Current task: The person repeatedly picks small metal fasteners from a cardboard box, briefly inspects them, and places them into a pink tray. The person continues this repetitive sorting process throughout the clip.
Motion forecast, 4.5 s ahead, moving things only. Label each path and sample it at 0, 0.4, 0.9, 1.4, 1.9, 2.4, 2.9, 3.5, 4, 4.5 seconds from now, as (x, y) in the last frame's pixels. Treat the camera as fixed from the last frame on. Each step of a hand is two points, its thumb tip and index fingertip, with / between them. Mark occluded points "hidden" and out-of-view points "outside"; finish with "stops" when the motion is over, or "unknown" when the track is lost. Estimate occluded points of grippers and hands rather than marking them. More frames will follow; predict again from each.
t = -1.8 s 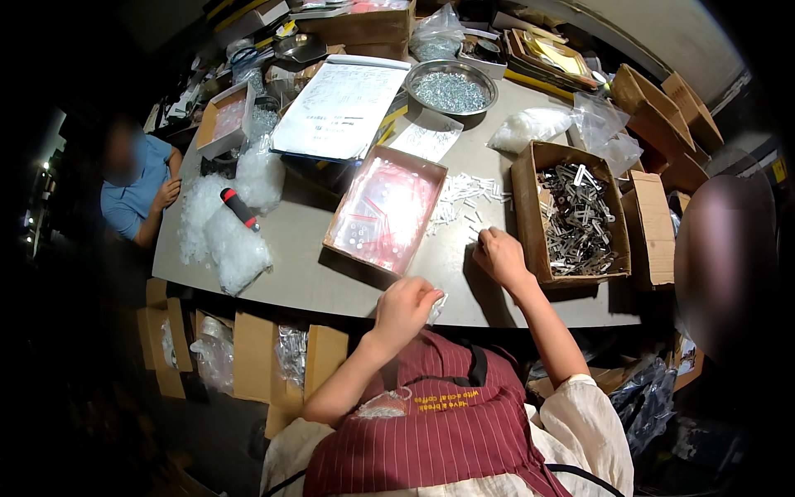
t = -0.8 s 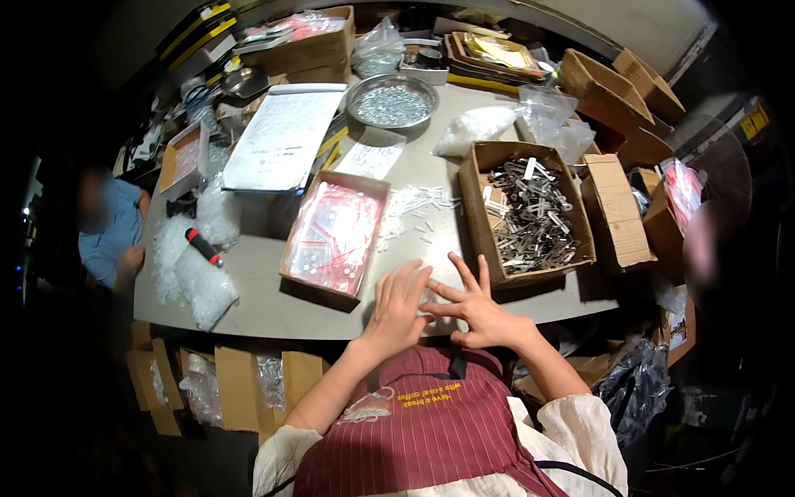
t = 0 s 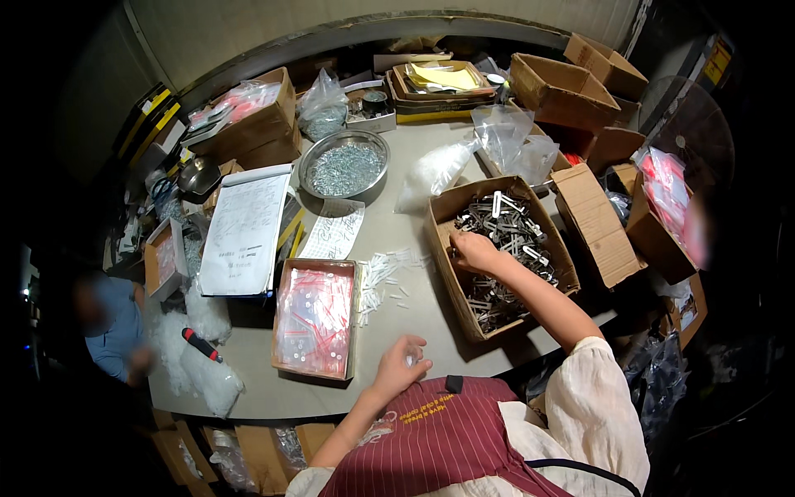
small clear zip bag: (411, 359) (410, 345) (408, 349) (424, 330) (418, 339) (417, 342) (417, 330) (383, 362) (274, 407) hidden
slotted metal angle brackets: hidden hidden (460, 222) (456, 289) (421, 333) (416, 337) (423, 334) (385, 368) (278, 410) hidden
left hand: (429, 363)/(421, 345) (428, 345)/(422, 330) (423, 347)/(417, 332) (449, 336)/(426, 322) (444, 341)/(424, 326) (441, 338)/(424, 320) (427, 345)/(414, 313) (370, 353)/(369, 352) (259, 408)/(263, 405) (267, 435)/(264, 427)
right hand: (454, 259)/(455, 243) (477, 237)/(478, 238) (459, 235)/(465, 230) (455, 286)/(453, 282) (435, 312)/(433, 294) (431, 345)/(422, 334) (442, 329)/(432, 317) (381, 353)/(384, 343) (315, 349)/(324, 340) (324, 312)/(316, 309)

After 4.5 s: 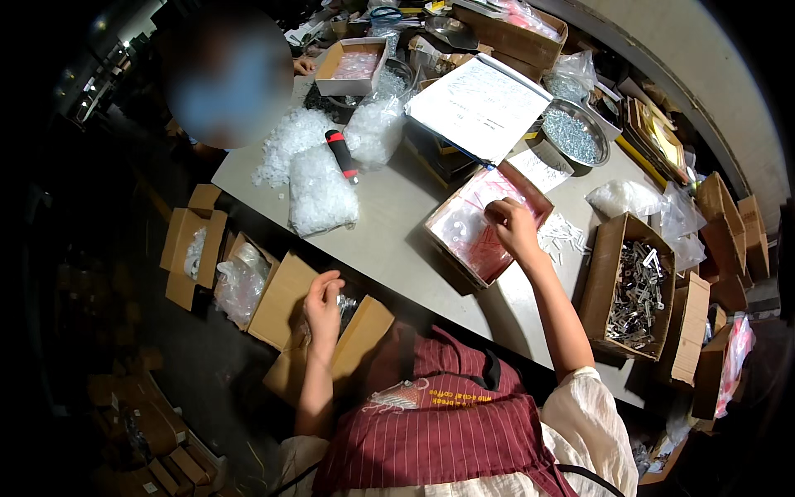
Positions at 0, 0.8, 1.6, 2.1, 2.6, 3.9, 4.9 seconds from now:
small clear zip bag: (492, 224) (492, 246) (508, 312) (535, 321) (550, 326) (536, 304) (581, 294)
white plastic wall plugs: hidden hidden (554, 269) (546, 318) hidden hidden hidden
left hand: (333, 282)/(334, 272) (493, 237)/(495, 235) (512, 304)/(508, 299) (525, 321)/(534, 310) (546, 331)/(570, 306) (543, 311)/(543, 303) (591, 299)/(583, 297)
right hand: (495, 220)/(491, 213) (551, 242)/(554, 231) (560, 270)/(566, 268) (555, 323)/(560, 313) (556, 361)/(549, 331) (598, 299)/(599, 288) (609, 293)/(617, 286)

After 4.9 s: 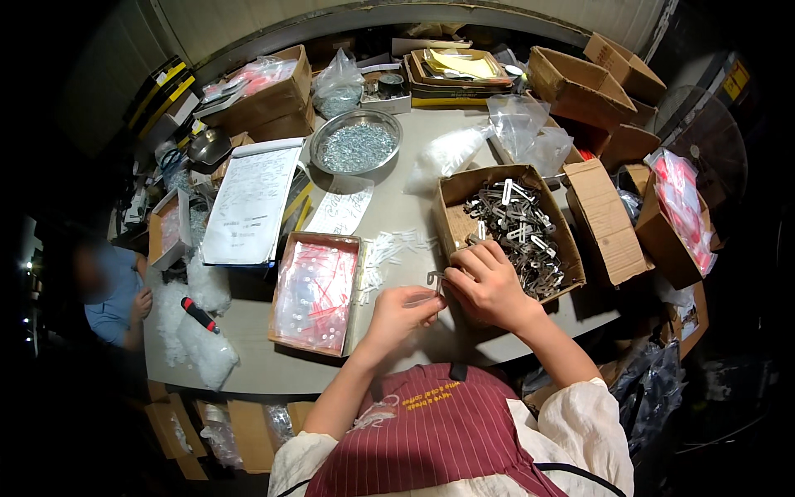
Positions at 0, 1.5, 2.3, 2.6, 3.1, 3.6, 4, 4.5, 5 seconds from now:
small clear zip bag: (430, 302) (420, 325) (398, 315) (340, 359) hidden hidden hidden hidden hidden
small clear zip bag: hidden hidden hidden hidden (329, 292) (313, 326) (376, 372) (383, 362) (387, 337)
slotted metal angle brackets: (436, 281) (419, 322) (396, 324) (343, 366) hidden hidden hidden hidden hidden
white plastic wall plugs: hidden hidden hidden hidden hidden hidden hidden (405, 251) (421, 294)
left hand: (441, 301)/(438, 300) (438, 320)/(429, 304) (387, 306)/(386, 307) (328, 348)/(327, 348) (265, 413)/(262, 411) (305, 347)/(290, 320) (364, 362)/(366, 358) (380, 358)/(376, 355) (387, 336)/(385, 331)
right hand: (454, 284)/(453, 274) (434, 321)/(434, 306) (404, 309)/(405, 298) (348, 347)/(350, 340) (328, 291)/(332, 280) (336, 318)/(321, 316) (409, 278)/(412, 269) (405, 260)/(409, 255) (421, 296)/(426, 295)

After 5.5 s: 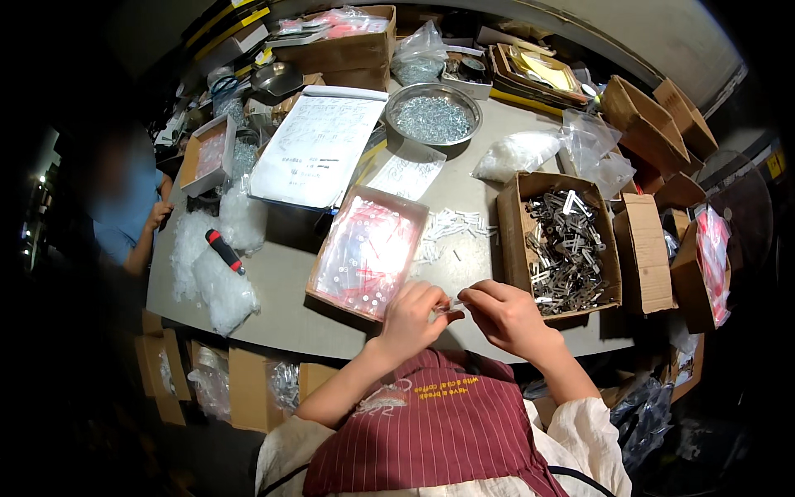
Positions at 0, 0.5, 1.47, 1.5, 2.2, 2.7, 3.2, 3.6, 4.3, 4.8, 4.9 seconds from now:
small clear zip bag: (447, 311) (457, 313) (438, 315) (438, 316) (434, 320) (432, 323) (463, 293) (459, 300) (434, 311) (435, 328) (429, 332)
slotted metal angle brackets: hidden hidden hidden hidden hidden (512, 244) (485, 283) (463, 298) (439, 320) (436, 331) (430, 335)
left hand: (449, 311)/(443, 301) (456, 320)/(462, 295) (452, 319)/(448, 310) (451, 319)/(448, 311) (447, 321)/(441, 312) (446, 323)/(442, 315) (473, 302)/(464, 291) (453, 299)/(452, 290) (433, 312)/(428, 294) (412, 325)/(406, 323) (405, 333)/(400, 330)
right hand: (479, 317)/(467, 295) (492, 333)/(463, 314) (528, 233)/(529, 228) (530, 235)/(531, 228) (523, 243)/(521, 239) (525, 252)/(526, 240) (510, 288)/(514, 283) (479, 303)/(480, 293) (452, 309)/(445, 300) (424, 330)/(423, 317) (417, 336)/(417, 326)

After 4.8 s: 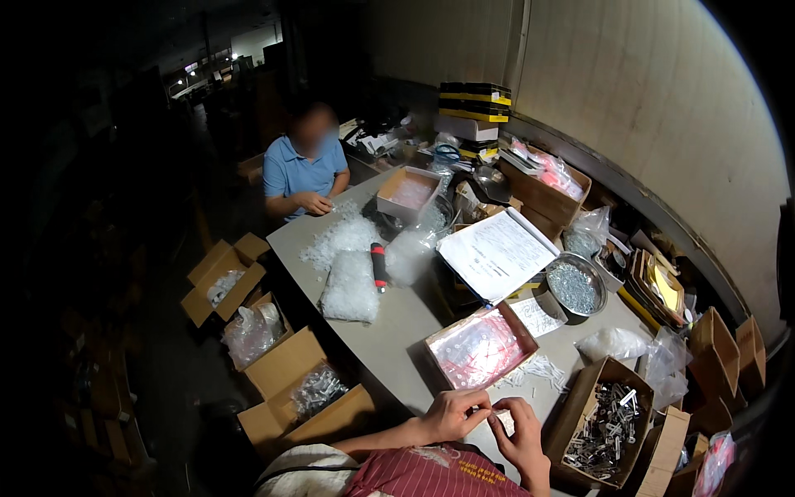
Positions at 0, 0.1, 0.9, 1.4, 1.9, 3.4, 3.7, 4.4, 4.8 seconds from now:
small clear zip bag: (501, 421) (495, 422) (359, 371) (310, 359) hidden hidden hidden hidden hidden
small clear zip bag: hidden hidden hidden hidden (491, 353) (497, 410) (516, 411) (472, 420) (470, 427)
slotted metal angle brackets: (499, 424) (493, 424) (360, 375) (309, 367) hidden hidden hidden hidden hidden
left hand: (487, 410)/(484, 406) (479, 413)/(477, 408) (336, 354)/(351, 359) (288, 348)/(295, 350) (330, 368)/(328, 354) (491, 402)/(495, 390) (506, 406)/(512, 400) (467, 411)/(465, 406) (464, 432)/(465, 420)
right hand: (492, 418)/(499, 409) (484, 420)/(490, 413) (473, 364)/(484, 352) (494, 355)/(495, 352) (502, 347)/(500, 340) unknown

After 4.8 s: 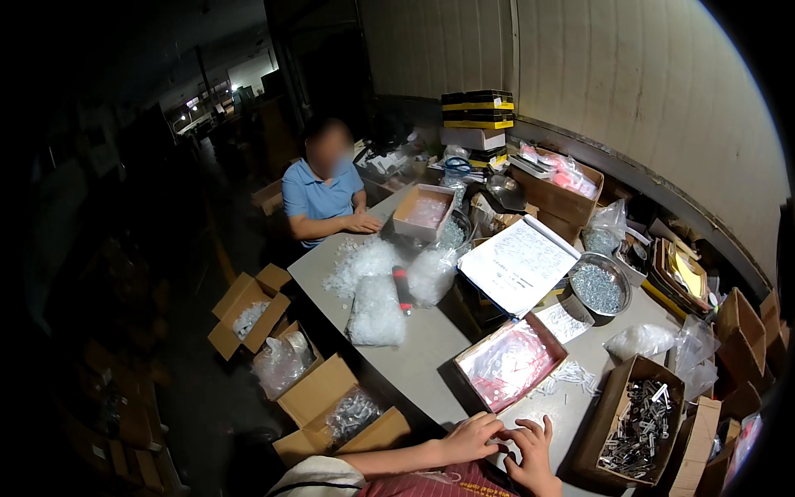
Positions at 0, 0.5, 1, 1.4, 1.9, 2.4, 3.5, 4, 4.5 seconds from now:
small clear zip bag: (504, 440) (498, 450) (512, 446) (511, 433) (522, 436) (542, 442) (524, 439) (530, 437) (525, 432)
left hand: (499, 445)/(499, 433) (489, 446)/(503, 435) (502, 447)/(506, 441) (517, 441)/(512, 432) (527, 440)/(525, 434) (532, 446)/(544, 436) (533, 445)/(530, 439) (538, 442)/(537, 437) (535, 438)/(533, 432)
right hand: (506, 458)/(502, 438) (494, 475)/(485, 455) (512, 465)/(508, 451) (563, 415)/(575, 408) (551, 399)/(560, 402) (542, 440)/(548, 433) (619, 396)/(618, 390) (639, 384)/(638, 382) (619, 384)/(623, 392)

